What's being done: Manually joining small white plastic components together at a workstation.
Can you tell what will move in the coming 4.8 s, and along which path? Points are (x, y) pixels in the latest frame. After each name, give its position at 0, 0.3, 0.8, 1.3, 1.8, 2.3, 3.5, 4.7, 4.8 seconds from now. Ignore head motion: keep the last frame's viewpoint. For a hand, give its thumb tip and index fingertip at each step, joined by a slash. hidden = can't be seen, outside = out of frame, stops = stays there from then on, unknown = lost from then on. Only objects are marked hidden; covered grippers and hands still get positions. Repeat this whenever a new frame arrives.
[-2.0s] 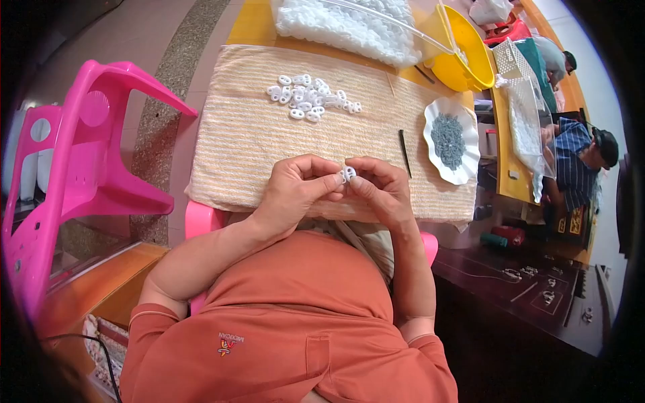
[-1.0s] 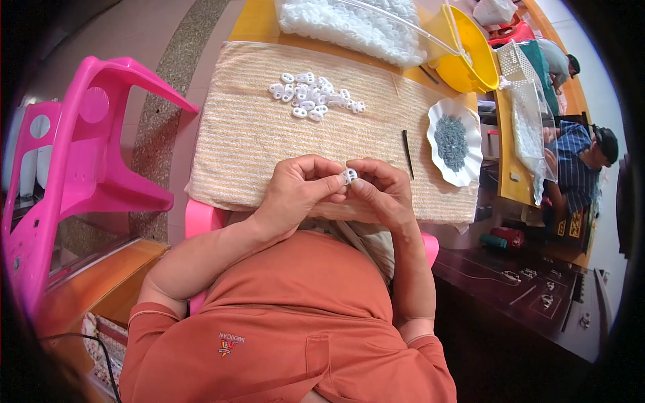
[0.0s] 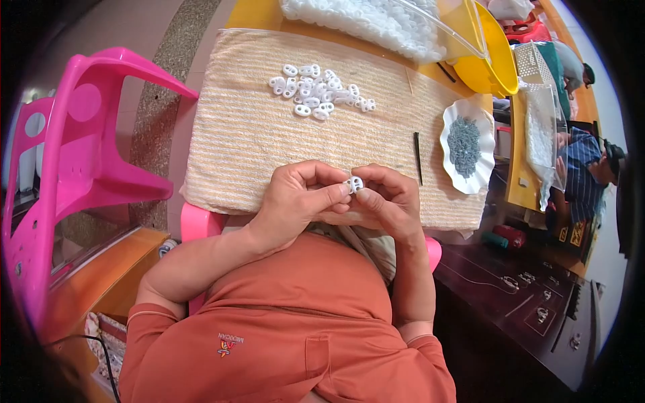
white two-hole cord lock: (355, 184) (355, 184) (354, 184) (354, 186) (354, 186) (354, 187) (355, 190) (352, 198) (352, 198)
right hand: (360, 193)/(354, 174) (360, 193)/(355, 172) (360, 194)/(354, 173) (358, 195)/(353, 174) (359, 196)/(353, 174) (358, 199)/(353, 174) (360, 202)/(353, 177) (353, 211)/(350, 187) (353, 212)/(351, 188)

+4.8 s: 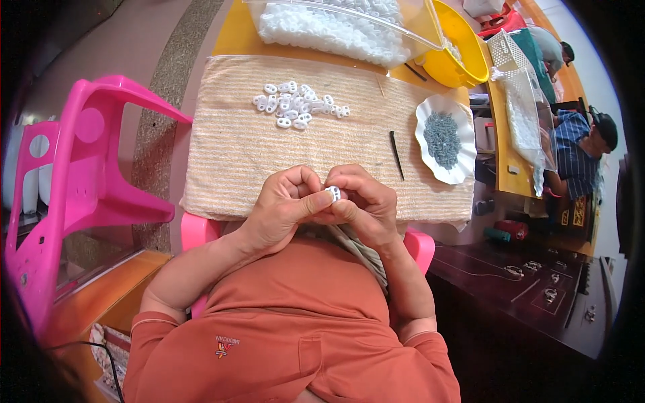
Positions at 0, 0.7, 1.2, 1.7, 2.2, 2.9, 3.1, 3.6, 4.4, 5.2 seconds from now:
white two-hole cord lock: (333, 193) (334, 189) (343, 182) hidden hidden hidden hidden hidden hidden hidden
left hand: (327, 194)/(319, 192) (328, 191)/(323, 189) (329, 189)/(328, 189) (333, 194)/(331, 194) (332, 193)/(331, 191) (333, 194)/(333, 193) (333, 193)/(334, 193) (323, 179)/(326, 176) (331, 193)/(333, 187) (329, 187)/(330, 185)
right hand: (335, 206)/(331, 185) (334, 201)/(330, 181) (345, 191)/(344, 180) (456, 103)/(454, 96) (409, 122)/(408, 114) (360, 121)/(358, 112) (354, 116)/(352, 111) (358, 142)/(356, 139) (395, 167)/(395, 157) (395, 162)/(397, 159)

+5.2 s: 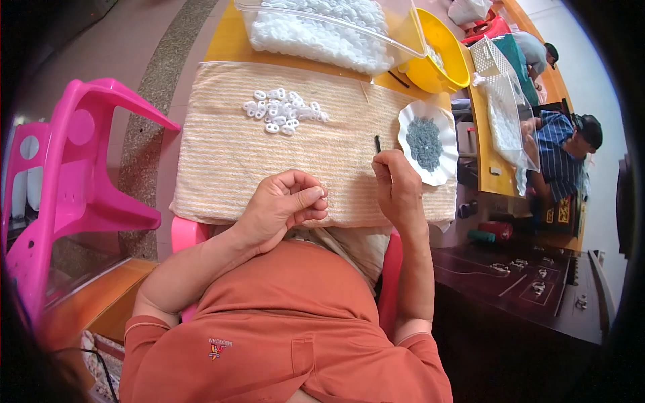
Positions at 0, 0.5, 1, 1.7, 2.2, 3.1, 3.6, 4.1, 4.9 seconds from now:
right hand: (380, 166)/(381, 163) (351, 184)/(350, 186) (337, 197)/(339, 198) (329, 199)/(329, 195) (340, 186)/(335, 185) (340, 186)/(334, 186) (333, 189)/(327, 189) stops

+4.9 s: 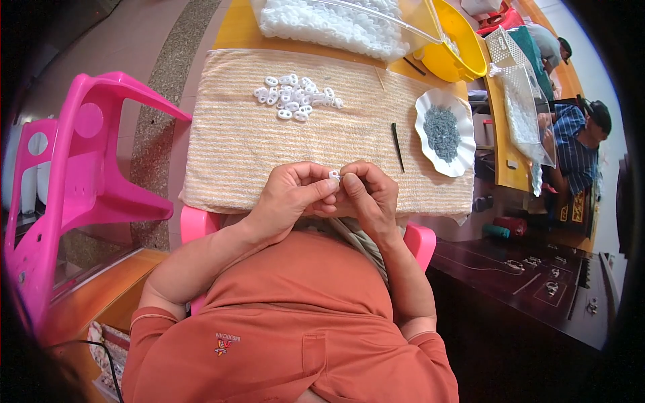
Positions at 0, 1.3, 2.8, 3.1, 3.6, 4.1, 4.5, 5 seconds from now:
small white plastic insert: (334, 176) (333, 181) (333, 180) (334, 180) (335, 179) (314, 156) stops
white oval plastic housing: (300, 116) (300, 116) (300, 116) (300, 116) (300, 116) (300, 116) (304, 114) (327, 156)
right hand: (348, 176)/(343, 178) (345, 180)/(341, 183) (344, 179)/(341, 185) (343, 180)/(341, 188) (348, 177)/(342, 183) (326, 134)/(324, 127) (315, 128)/(312, 118) (332, 159)/(329, 148)

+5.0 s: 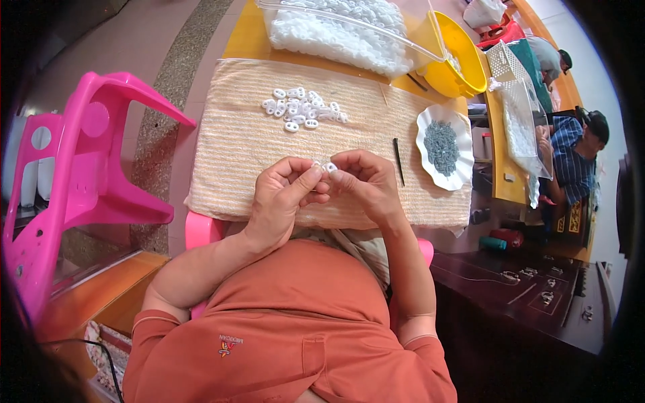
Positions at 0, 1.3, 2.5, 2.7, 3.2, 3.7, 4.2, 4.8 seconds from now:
small white plastic insert: (316, 166) (316, 166) (320, 169) (321, 169) (325, 171) (326, 175) stops
left hand: (313, 169)/(317, 168) (314, 169)/(316, 167) (317, 171)/(321, 170) (318, 172)/(321, 171) (319, 174)/(319, 166) (320, 175)/(323, 168) (322, 177)/(324, 170) (325, 180)/(327, 173)
right hand: (336, 171)/(334, 161) (337, 179)/(339, 169) (336, 181)/(336, 171) (340, 179)/(339, 165) (340, 183)/(335, 164) stops

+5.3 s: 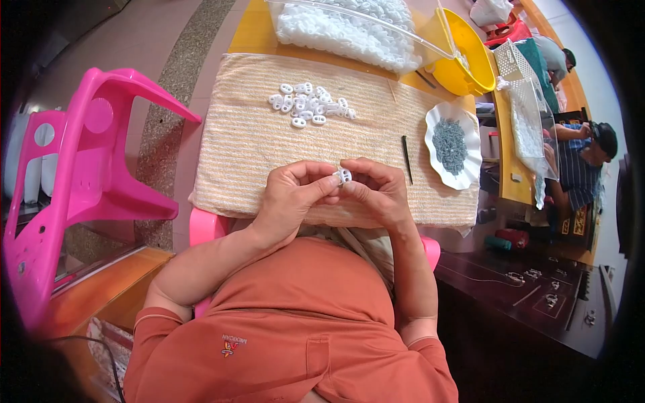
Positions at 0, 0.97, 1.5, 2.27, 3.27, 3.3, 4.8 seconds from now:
left hand: (333, 178)/(335, 172) (335, 184)/(338, 176) (338, 182)/(337, 175) (338, 188)/(333, 187) (340, 189)/(340, 187) (340, 188)/(340, 187) (333, 176)/(336, 173)
right hand: (347, 187)/(341, 165) (348, 193)/(342, 172) (347, 193)/(342, 173) (344, 199)/(340, 179) (488, 76)/(492, 70) (481, 79)/(485, 72) (364, 131)/(361, 126)

